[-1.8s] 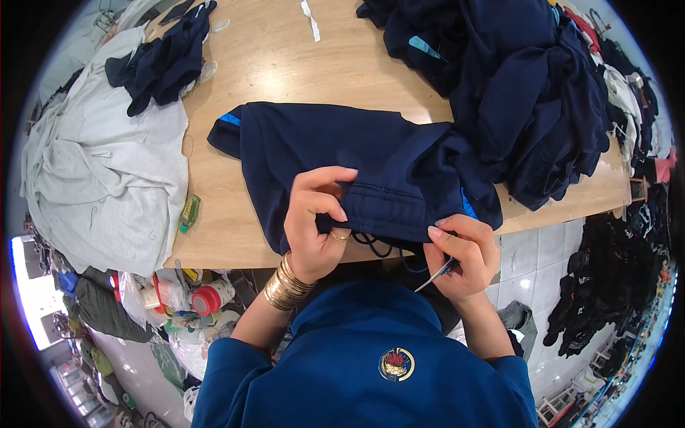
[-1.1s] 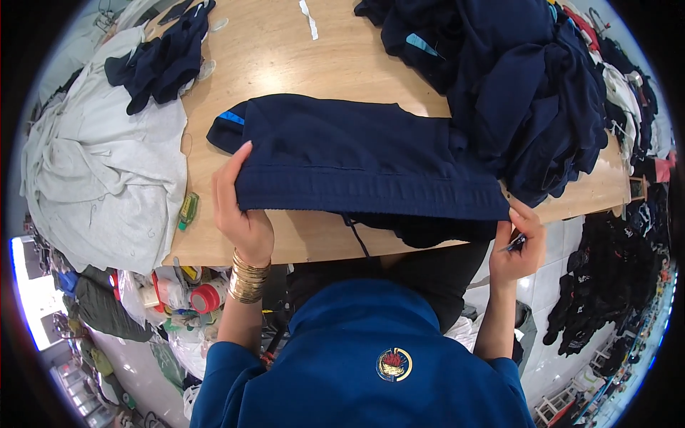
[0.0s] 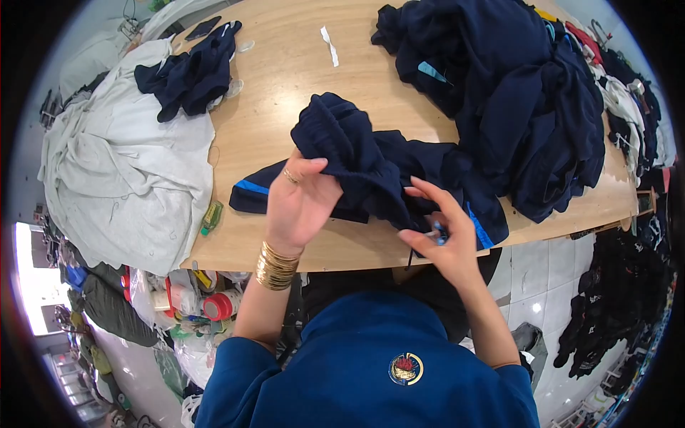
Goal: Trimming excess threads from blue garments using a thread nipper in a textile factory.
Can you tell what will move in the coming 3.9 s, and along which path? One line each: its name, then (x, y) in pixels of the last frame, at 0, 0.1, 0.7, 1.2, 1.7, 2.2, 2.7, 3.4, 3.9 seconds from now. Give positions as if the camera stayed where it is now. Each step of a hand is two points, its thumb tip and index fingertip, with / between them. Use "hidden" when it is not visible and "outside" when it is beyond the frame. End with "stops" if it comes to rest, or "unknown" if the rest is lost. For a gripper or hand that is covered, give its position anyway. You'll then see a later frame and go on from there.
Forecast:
navy shorts with blue stripes: (369, 171) (372, 168) (372, 183) (375, 192) (393, 196) (388, 164) (382, 184) (380, 202) (393, 216)
blue thread nipper: (437, 232) (420, 228) (422, 287) (462, 251) (484, 189) (508, 159) (533, 155) (511, 160) (441, 216)
left hand: (315, 164)/(330, 117) (322, 171)/(331, 115) (302, 174)/(309, 131) (268, 184)/(267, 167) (415, 169)/(421, 158) (275, 64)/(286, 61) (247, 109)/(256, 112) (276, 140)/(282, 145) (385, 185)/(382, 164)
right hand: (407, 232)/(414, 187) (403, 229)/(409, 195) (413, 265)/(421, 253) (437, 242)/(445, 229) (459, 191)/(453, 179) (473, 172)/(476, 155) (507, 155)/(501, 147) (479, 164)/(479, 166) (430, 201)/(429, 193)

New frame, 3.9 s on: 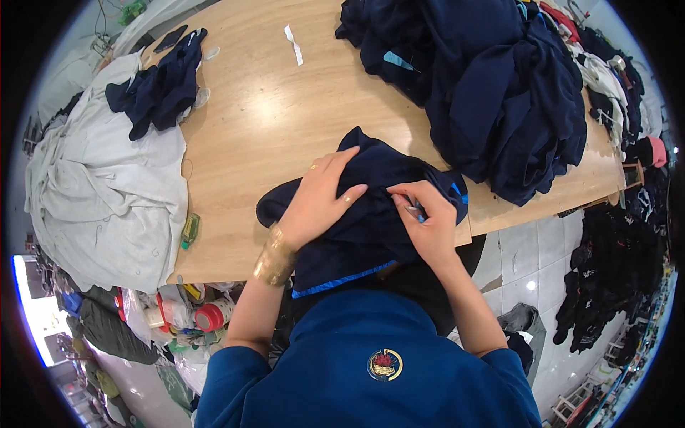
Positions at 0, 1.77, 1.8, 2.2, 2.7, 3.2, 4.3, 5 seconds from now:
navy shorts with blue stripes: (366, 214) (386, 202) (386, 202) (384, 204) (383, 206) (386, 209) (381, 211) (382, 219)
blue thread nipper: (415, 210) (423, 279) (424, 280) (447, 283) (448, 280) (465, 220) (463, 178) (358, 85)
left hand: (355, 183)/(351, 162) (358, 194)/(334, 190) (358, 195)/(333, 190) (350, 198)/(326, 197) (355, 206)/(331, 210) (372, 220)/(392, 194) (356, 200)/(367, 186) (352, 199)/(361, 204)
right hand: (403, 196)/(401, 187) (407, 248)/(408, 241) (408, 248)/(410, 243) (428, 243)/(433, 245) (435, 241)/(443, 247) (431, 213)/(443, 209) (457, 181)/(464, 164) (375, 192)/(373, 168)

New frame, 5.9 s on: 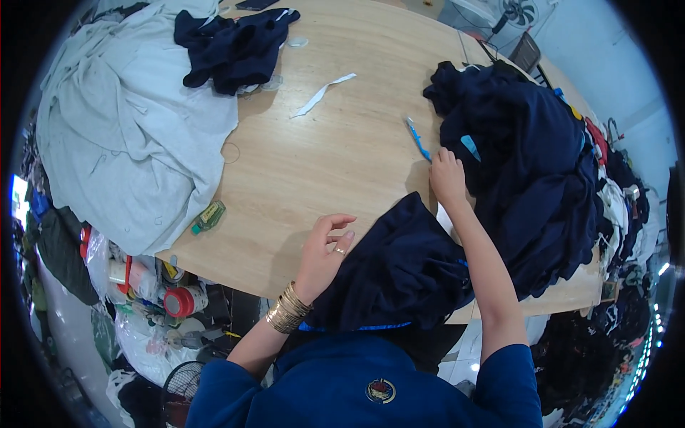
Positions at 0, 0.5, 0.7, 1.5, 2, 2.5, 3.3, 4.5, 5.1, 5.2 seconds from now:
navy shorts with blue stripes: (396, 270) (396, 270) (396, 270) (396, 270) (396, 270) (396, 270) (396, 270) (389, 275) (421, 276) (419, 267)
blue thread nipper: (422, 147) (337, 199) (337, 196) (380, 227) (384, 239) (397, 242) (440, 166) (450, 179) stops
white fabric strip: (322, 93) (322, 93) (322, 93) (322, 93) (322, 93) (322, 93) (314, 90) (472, 290) (503, 319) (479, 336)
left hand: (350, 234)/(349, 218) (340, 194)/(353, 194) (329, 192)/(343, 188) (370, 238)/(373, 215) (369, 241)/(370, 199) (387, 255)/(404, 208) (306, 115)/(303, 108) (405, 250)/(392, 254) (451, 293)/(465, 246) (451, 295)/(465, 245)
right hand: (429, 167)/(432, 161) (378, 210)/(375, 202) (389, 203)/(393, 193) (382, 224)/(387, 223) (394, 230)/(377, 219) (400, 240)/(397, 252) (442, 179)/(454, 184) (467, 284)/(461, 275) (479, 302)/(494, 289) (457, 312)/(484, 292)

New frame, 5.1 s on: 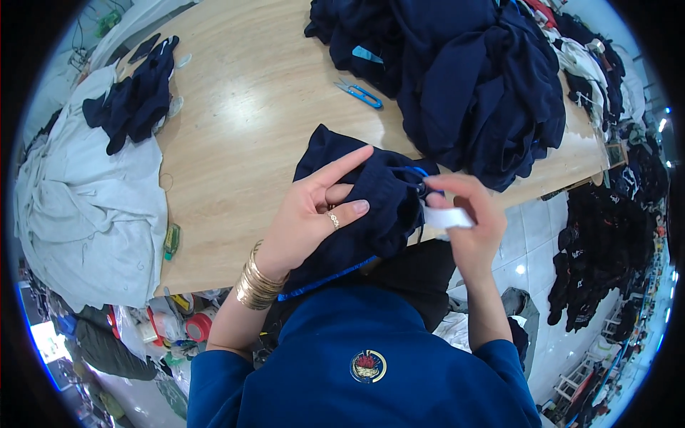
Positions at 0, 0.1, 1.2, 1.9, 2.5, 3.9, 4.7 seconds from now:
navy shorts with blue stripes: (369, 203) (362, 195) (356, 219) (353, 211) (350, 220) (341, 196) (324, 178)
white fabric strip: (448, 217) (413, 250) (424, 166) (417, 195) (411, 218) (404, 209) (386, 185)
left hand: (369, 209)/(369, 152) (375, 211)/(371, 150) (368, 213)/(368, 200) (402, 206)/(373, 179) (397, 220)/(398, 197) (405, 200)/(404, 207) (387, 177)/(384, 176)
right hand: (419, 206)/(430, 185) (392, 228)/(412, 192) (410, 174)/(408, 172) (401, 222)/(406, 218) (407, 221)/(412, 215) (404, 190)/(412, 201) (408, 174)/(397, 168)

